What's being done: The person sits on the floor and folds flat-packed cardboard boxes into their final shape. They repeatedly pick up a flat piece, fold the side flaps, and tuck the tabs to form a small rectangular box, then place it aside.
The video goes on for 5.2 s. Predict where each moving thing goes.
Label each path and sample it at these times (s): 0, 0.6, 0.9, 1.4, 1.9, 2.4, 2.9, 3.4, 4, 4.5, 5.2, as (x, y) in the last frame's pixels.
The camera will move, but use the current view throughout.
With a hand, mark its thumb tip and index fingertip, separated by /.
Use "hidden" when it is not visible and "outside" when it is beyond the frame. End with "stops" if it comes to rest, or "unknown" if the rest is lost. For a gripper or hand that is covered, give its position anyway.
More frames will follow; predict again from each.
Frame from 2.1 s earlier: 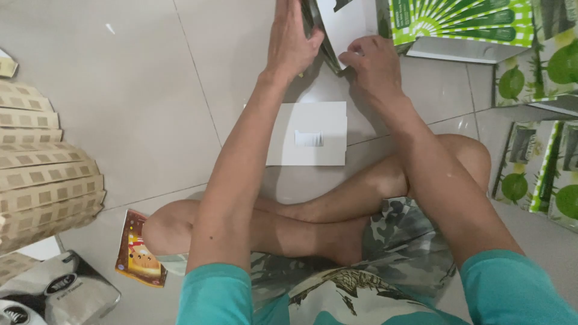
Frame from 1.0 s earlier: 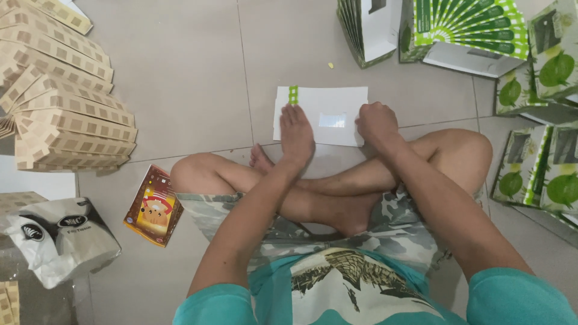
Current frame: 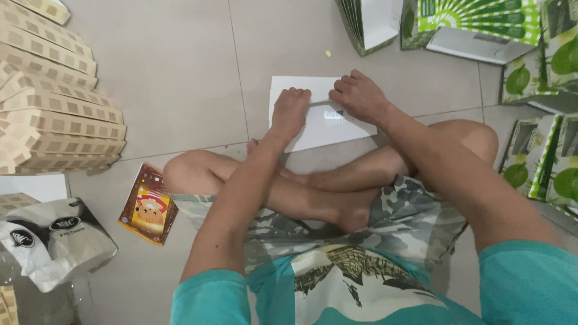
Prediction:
green and white cardboard box: (327, 122) (327, 122) (330, 120) (334, 115) (329, 20) (321, 28) (282, 36) (273, 58) (294, 73) (310, 72) (311, 73)
left hand: (303, 107)/(306, 103) (312, 149)/(316, 138) (309, 129)/(319, 116) (336, 130)/(327, 99) (300, 65)/(316, 53) (302, 66)/(297, 60) (324, 71)/(318, 68) (324, 76)/(314, 70) (328, 68)/(333, 65) (319, 66)/(317, 64) (321, 66)/(318, 63)
right hand: (341, 95)/(340, 96) (353, 146)/(350, 130) (351, 128)/(349, 112) (361, 110)/(363, 103) (339, 60)/(346, 63) (322, 74)/(335, 62) (332, 56)/(330, 62) (320, 65)/(319, 69) (328, 52)/(335, 36) (330, 54)/(327, 62) (330, 60)/(331, 66)

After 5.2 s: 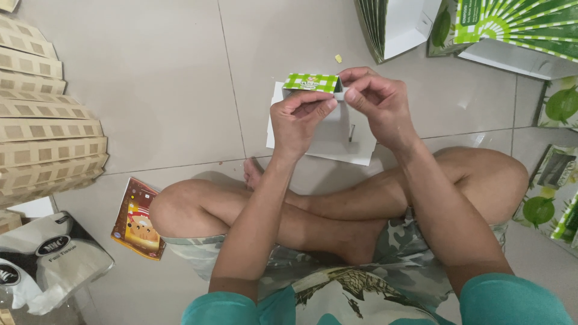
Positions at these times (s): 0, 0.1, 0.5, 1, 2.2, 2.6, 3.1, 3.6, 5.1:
green and white cardboard box: (320, 97) (320, 96) (327, 107) (338, 112) (339, 49) (332, 46) (293, 51) (275, 62) (316, 98)
left hand: (334, 100)/(329, 95) (338, 101)/(332, 95) (318, 93)/(314, 84) (304, 83)/(309, 61) (316, 89)/(310, 73) (322, 88)/(283, 60) (340, 101)/(331, 91) (336, 101)/(324, 90) (328, 95)/(322, 90)
right hand: (345, 92)/(345, 98) (339, 96)/(341, 99) (331, 99)/(321, 90) (358, 89)/(364, 87) (333, 86)/(330, 103) (336, 90)/(354, 79) (348, 85)/(342, 92) (336, 91)/(331, 96) (342, 91)/(340, 95)

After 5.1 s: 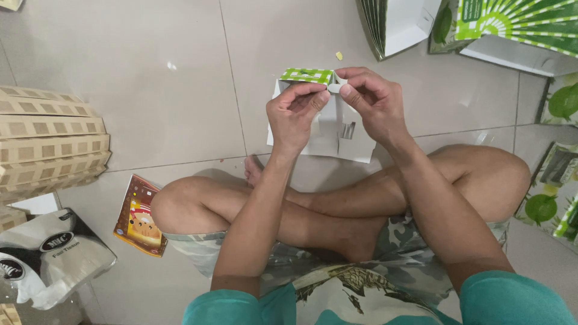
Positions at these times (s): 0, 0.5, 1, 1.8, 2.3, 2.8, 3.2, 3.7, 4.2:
green and white cardboard box: (316, 95) (318, 95) (328, 94) (425, 79) outside outside hidden hidden hidden
green and white cardboard box: (348, 137) (348, 137) (348, 137) (348, 137) (348, 137) (348, 137) (348, 137) (333, 142) (330, 147)
small stack of nested green boxes: (394, 25) (394, 25) (394, 25) (394, 25) (399, 7) (388, 9) (370, 49) stops
left hand: (328, 92)/(322, 87) (332, 94)/(325, 90) (307, 91)/(317, 86) (359, 88)/(376, 80) (385, 8)/outside (384, 8)/outside (312, 43)/(297, 16) (308, 148)/(288, 117) (288, 114)/(286, 81)
right hand: (342, 88)/(340, 92) (335, 93)/(338, 91) (340, 98)/(323, 74) (351, 103)/(371, 113) (389, 52)/(403, 45) (382, 70)/(394, 47) (407, 81)/(409, 79) (380, 127)/(392, 122) (378, 132)/(376, 95)

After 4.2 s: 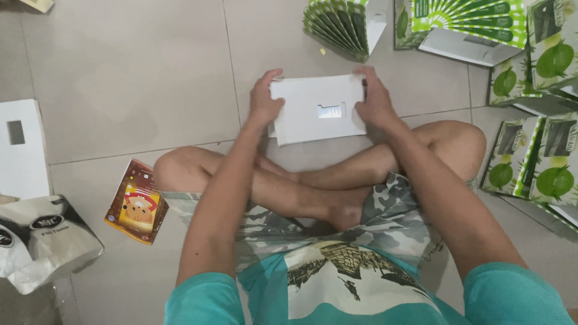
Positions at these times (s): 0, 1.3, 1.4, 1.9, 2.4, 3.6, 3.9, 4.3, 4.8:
green and white cardboard box: (319, 108) (323, 122) (326, 123) (328, 127) (297, 42) (264, 43) (255, 57) (274, 65) (298, 84)
left hand: (282, 100)/(281, 70) (308, 139)/(309, 136) (307, 130)/(308, 121) (336, 136)/(336, 110) (299, 100)/(305, 102) (313, 99)/(305, 91) (309, 100)/(301, 93) (307, 94)/(310, 87) (304, 94)/(300, 89)
right hand: (359, 106)/(355, 73) (350, 135)/(349, 132) (350, 131)/(348, 120) (362, 113)/(360, 99) (329, 89)/(337, 88) (312, 96)/(313, 97) (308, 98)/(308, 98) (310, 87)/(311, 60) (318, 90)/(317, 87)

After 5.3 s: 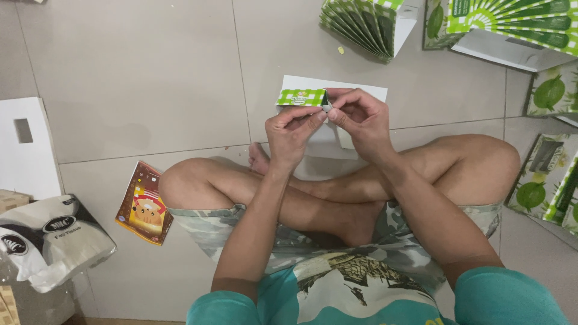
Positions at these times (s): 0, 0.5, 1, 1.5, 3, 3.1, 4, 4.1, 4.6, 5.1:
green and white cardboard box: (314, 110) (320, 118) (347, 70) (284, 91) (306, 47) (290, 54) (290, 55) (295, 53) (279, 63) (289, 98)
left hand: (325, 115)/(319, 107) (288, 99)/(287, 91) (337, 127)/(316, 81) (282, 124)/(313, 83) (329, 111)/(328, 110) (325, 108)/(324, 104) (325, 110)/(321, 103) (325, 111)/(321, 104) (328, 111)/(320, 105) (332, 123)/(334, 114)
right hand: (331, 113)/(334, 106) (347, 96)/(344, 69) (384, 75)/(374, 74) (322, 129)/(304, 152) (329, 102)/(339, 96) (332, 101)/(336, 98) (336, 103)/(336, 107) (337, 100)/(336, 105) (327, 112)/(329, 109) (334, 98)/(332, 74)

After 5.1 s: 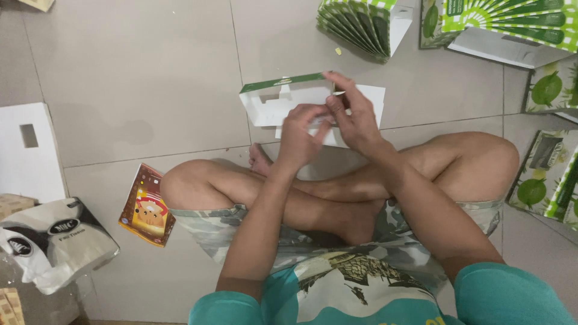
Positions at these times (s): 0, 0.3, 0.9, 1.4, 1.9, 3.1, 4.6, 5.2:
green and white cardboard box: (287, 97) (308, 116) (307, 113) (305, 118) (340, 84) (399, 10) hidden hidden
green and white cardboard box: (348, 117) (348, 117) (348, 117) (348, 117) (348, 117) (348, 117) (344, 158) (341, 156)
small stack of nested green boxes: (362, 27) (362, 27) (362, 27) (362, 27) (362, 27) (381, 15) (368, 37) (368, 37)
left hand: (330, 121)/(332, 113) (315, 105)/(313, 100) (320, 114)/(315, 109) (301, 106)/(300, 99) (287, 115)/(312, 101) (382, 34)/outside (300, 114)/(306, 99) (317, 168)/(327, 136)
right hand: (331, 96)/(329, 72) (319, 107)/(330, 85) (323, 115)/(324, 112) (324, 113)/(311, 99) (314, 144)/(317, 138) (387, 61)/(392, 50) (359, 104)/(352, 89) (354, 163)/(346, 131)

